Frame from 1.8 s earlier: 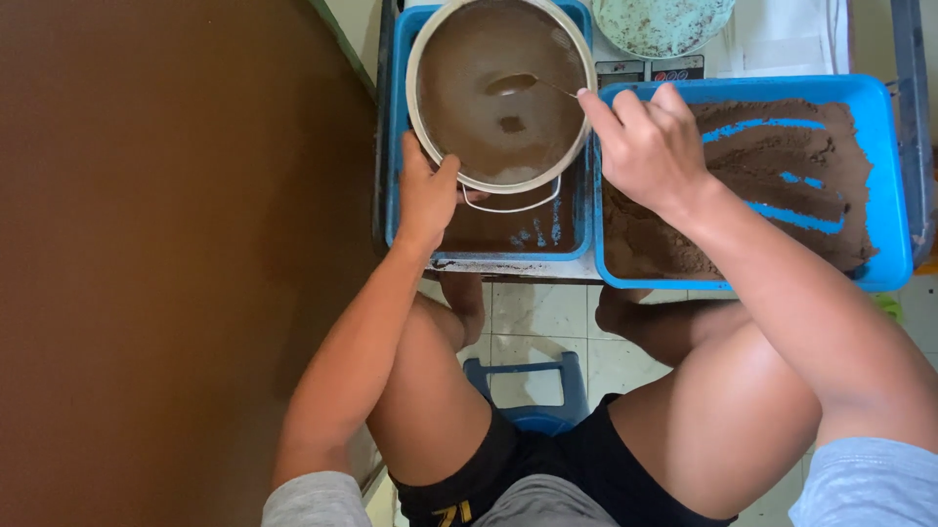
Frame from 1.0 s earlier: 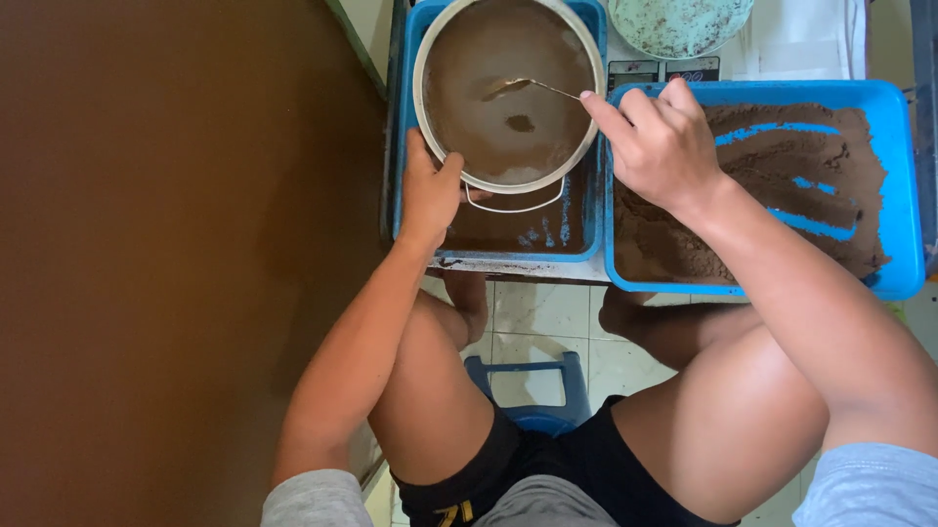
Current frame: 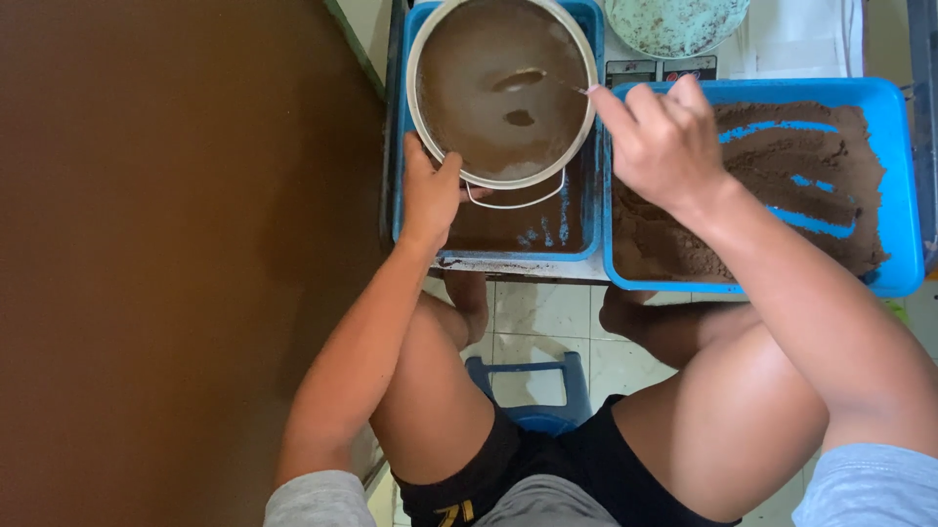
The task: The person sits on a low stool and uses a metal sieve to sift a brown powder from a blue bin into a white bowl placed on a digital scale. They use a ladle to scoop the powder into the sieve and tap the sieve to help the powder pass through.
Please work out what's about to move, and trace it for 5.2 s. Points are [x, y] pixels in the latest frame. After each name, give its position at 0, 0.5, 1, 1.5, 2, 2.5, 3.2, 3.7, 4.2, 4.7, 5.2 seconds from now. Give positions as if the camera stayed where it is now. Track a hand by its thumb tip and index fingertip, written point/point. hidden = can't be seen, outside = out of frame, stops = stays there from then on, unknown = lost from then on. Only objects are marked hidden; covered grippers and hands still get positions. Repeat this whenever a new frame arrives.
round metal mesh sieve: [501, 88] [507, 95] [503, 94] [507, 98] [508, 96] [498, 90] [512, 96] [483, 85] [542, 71] [601, 64] [618, 56]
small metal ladle: [561, 83] [570, 110] [572, 111] [561, 95] [566, 109] [578, 88] [545, 144] [682, 105] [863, 143] [884, 133] [899, 127]
left hand: [455, 156]/[442, 128] [455, 154]/[448, 132] [453, 155]/[443, 126] [456, 157]/[449, 132] [455, 156]/[446, 132] [459, 157]/[439, 130] [484, 164]/[455, 133] [447, 157]/[430, 130] [491, 140]/[474, 111] [541, 134]/[522, 106] [553, 132]/[538, 100]
right hand: [629, 96]/[594, 90] [654, 104]/[606, 111] [666, 109]/[615, 112] [644, 93]/[600, 96] [646, 105]/[602, 109] [641, 105]/[608, 90] [580, 155]/[564, 150] [735, 114]/[711, 104] [894, 167]/[890, 153] [904, 167]/[902, 143] [924, 170]/[919, 137]

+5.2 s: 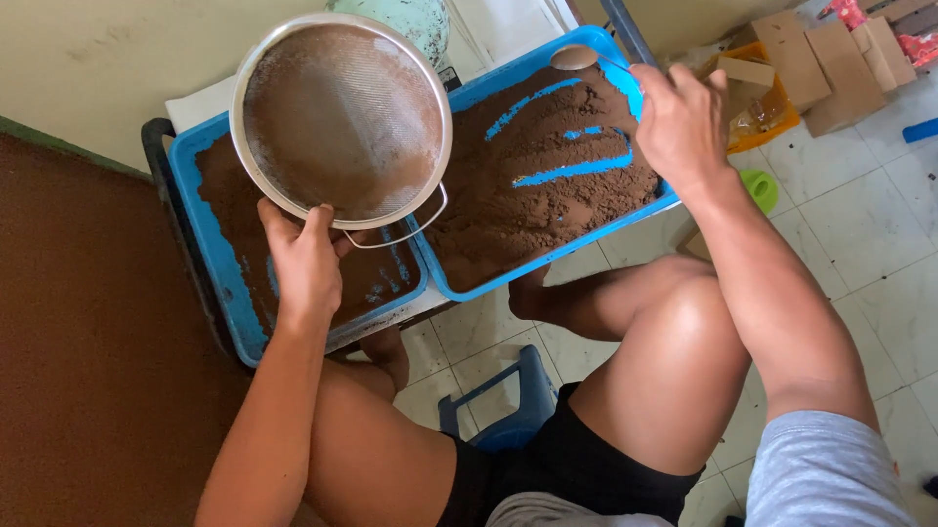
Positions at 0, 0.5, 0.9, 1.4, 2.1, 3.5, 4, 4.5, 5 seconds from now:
round metal mesh sieve: [342, 120] [298, 127] [323, 126] [386, 122] [404, 126] [395, 130] [402, 131] [393, 136] [372, 131]
small metal ladle: [616, 64] [620, 77] [560, 60] [470, 111] [471, 116] [471, 140] [471, 123] [472, 153] [543, 97]
left hand: [321, 208]/[298, 186] [288, 213]/[266, 199] [307, 212]/[279, 189] [355, 199]/[336, 180] [368, 202]/[349, 178] [359, 204]/[340, 182] [373, 206]/[354, 184] [372, 204]/[353, 189] [351, 201]/[331, 187]
right hand: [652, 89]/[633, 66] [655, 85]/[646, 88] [630, 78]/[623, 88] [520, 131]/[496, 122] [517, 134]/[497, 127] [522, 140]/[492, 138] [497, 142]/[492, 134] [509, 132]/[501, 147] [603, 67]/[592, 85]

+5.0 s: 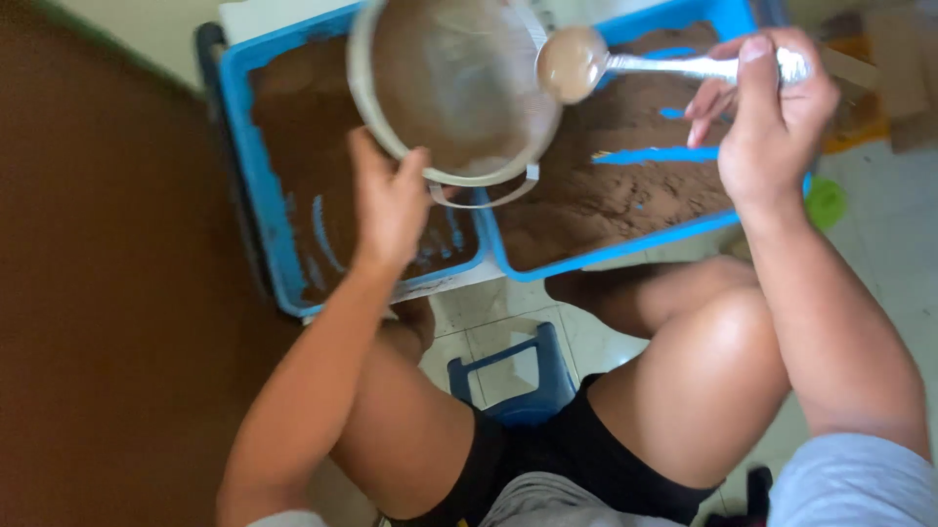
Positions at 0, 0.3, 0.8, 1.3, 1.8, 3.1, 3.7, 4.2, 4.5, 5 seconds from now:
round metal mesh sieve: [456, 76] [399, 60] [401, 63] [421, 68] [425, 70] [419, 85] [450, 114] [436, 122] [416, 129] [408, 131]
small metal ladle: [667, 66] [710, 50] [667, 56] [779, 98] [761, 121] [644, 152] [718, 56] [529, 69] [512, 84] [491, 111]
left hand: [420, 153]/[398, 133] [371, 145]/[347, 126] [372, 151]/[346, 124] [384, 151]/[363, 124] [383, 159]/[362, 126] [378, 164]/[357, 133] [384, 168]/[384, 151] [371, 181]/[371, 166] [353, 189]/[355, 170] [347, 192]/[347, 177]
right hand: [756, 41]/[730, 60] [779, 48]/[745, 54] [696, 72]/[676, 70] [812, 58]/[815, 77] [770, 111]/[764, 125] [684, 93]/[668, 132] outside/[793, 46] [594, 7]/[579, 54] [559, 21]/[555, 68] [527, 46]/[529, 90]

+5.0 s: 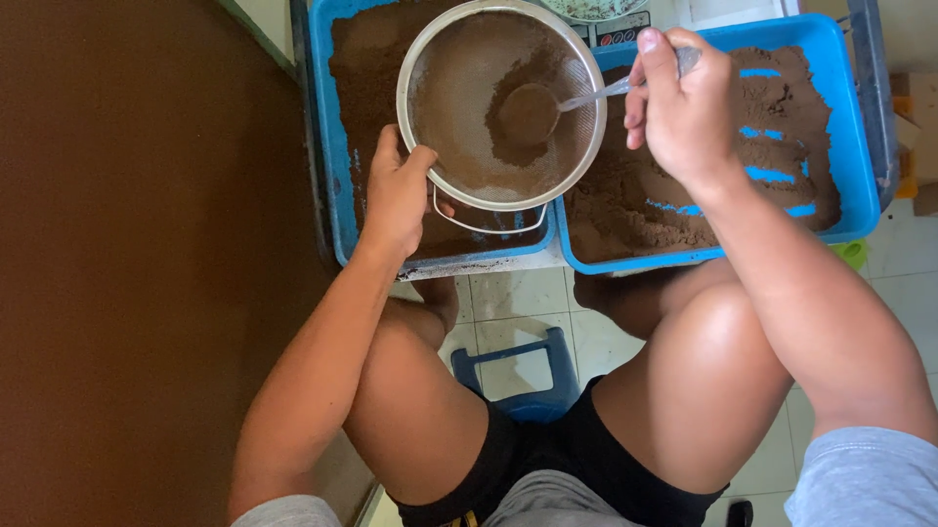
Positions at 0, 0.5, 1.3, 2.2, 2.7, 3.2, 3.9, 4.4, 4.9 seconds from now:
round metal mesh sieve: [501, 104] [468, 91] [484, 98] [460, 82] [455, 80] [457, 81] [442, 86] stops
small metal ladle: [594, 97] [570, 88] [497, 77] [560, 56] [701, 9] [577, 47] [568, 68] [582, 19] [556, 25]
left hand: [428, 156]/[429, 141] [414, 161]/[408, 147] [420, 167]/[418, 148] [408, 165]/[404, 143] [410, 165]/[401, 139] [410, 165]/[403, 143] [403, 168]/[390, 141] [406, 168]/[396, 142] [408, 175]/[396, 141]
right hand: [650, 36]/[636, 82] [618, 37]/[608, 79] [532, 111]/[534, 128] [607, 82]/[583, 90] [725, 14]/outside [646, 54]/[631, 45] [622, 70]/[612, 70] [606, 73]/[593, 82] [577, 76]/[566, 92]

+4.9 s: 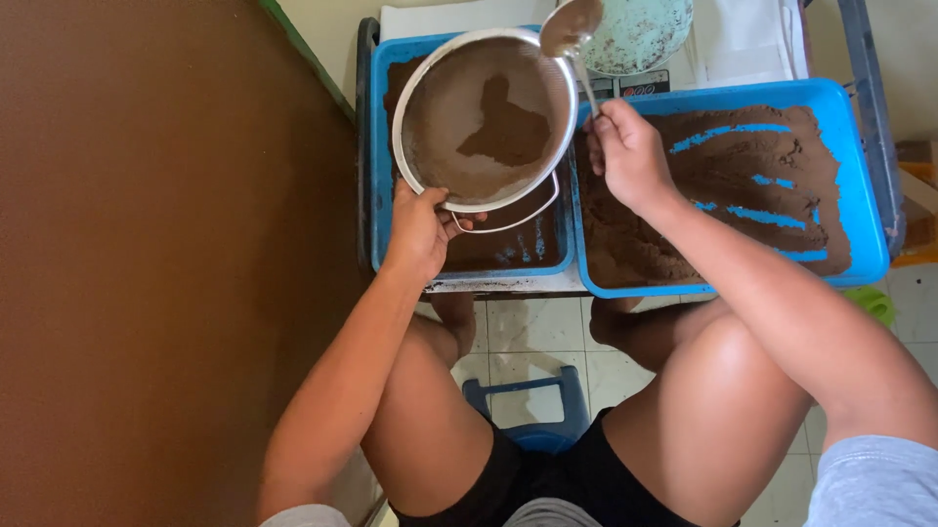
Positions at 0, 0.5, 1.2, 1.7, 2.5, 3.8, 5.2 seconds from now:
round metal mesh sieve: [485, 120] [460, 115] [410, 111] [451, 131] [453, 141] [463, 154] [466, 153]
small metal ladle: [583, 76] [597, 79] [614, 88] [555, 102] [530, 99] [465, 87] [518, 99]
left hand: [443, 195]/[434, 166] [418, 183]/[411, 155] [363, 175]/[366, 155] [388, 187]/[400, 165] [385, 190]/[402, 176] [386, 183]/[402, 169] [395, 184]/[399, 167]
right hand: [600, 120]/[590, 133] [625, 121]/[617, 104] [640, 123]/[637, 103] [628, 126]/[599, 112] [599, 131]/[561, 103] [521, 68]/[487, 79] [584, 121]/[553, 112]

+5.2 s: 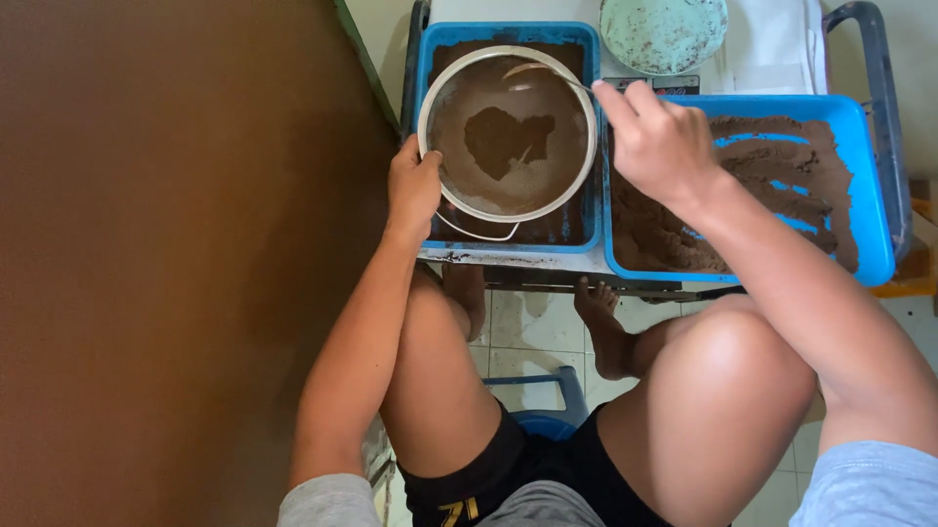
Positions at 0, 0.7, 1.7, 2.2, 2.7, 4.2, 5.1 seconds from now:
round metal mesh sieve: [507, 133] [503, 125] [509, 134] [503, 131] [494, 125] [479, 99] [485, 102]
small metal ladle: [569, 81] [533, 126] [554, 93] [550, 95] [554, 89] [538, 138] [545, 129]
left hand: [437, 156]/[441, 141] [434, 154]/[438, 139] [434, 156]/[449, 149] [430, 158]/[444, 146] [425, 161]/[437, 144] [432, 159]/[422, 139] [434, 156]/[422, 136]
right hand: [631, 105]/[600, 96] [592, 132]/[570, 130] [615, 109]/[582, 91] [614, 106]/[582, 96] [628, 106]/[591, 92] [588, 140]/[574, 135] [589, 127]/[575, 125]

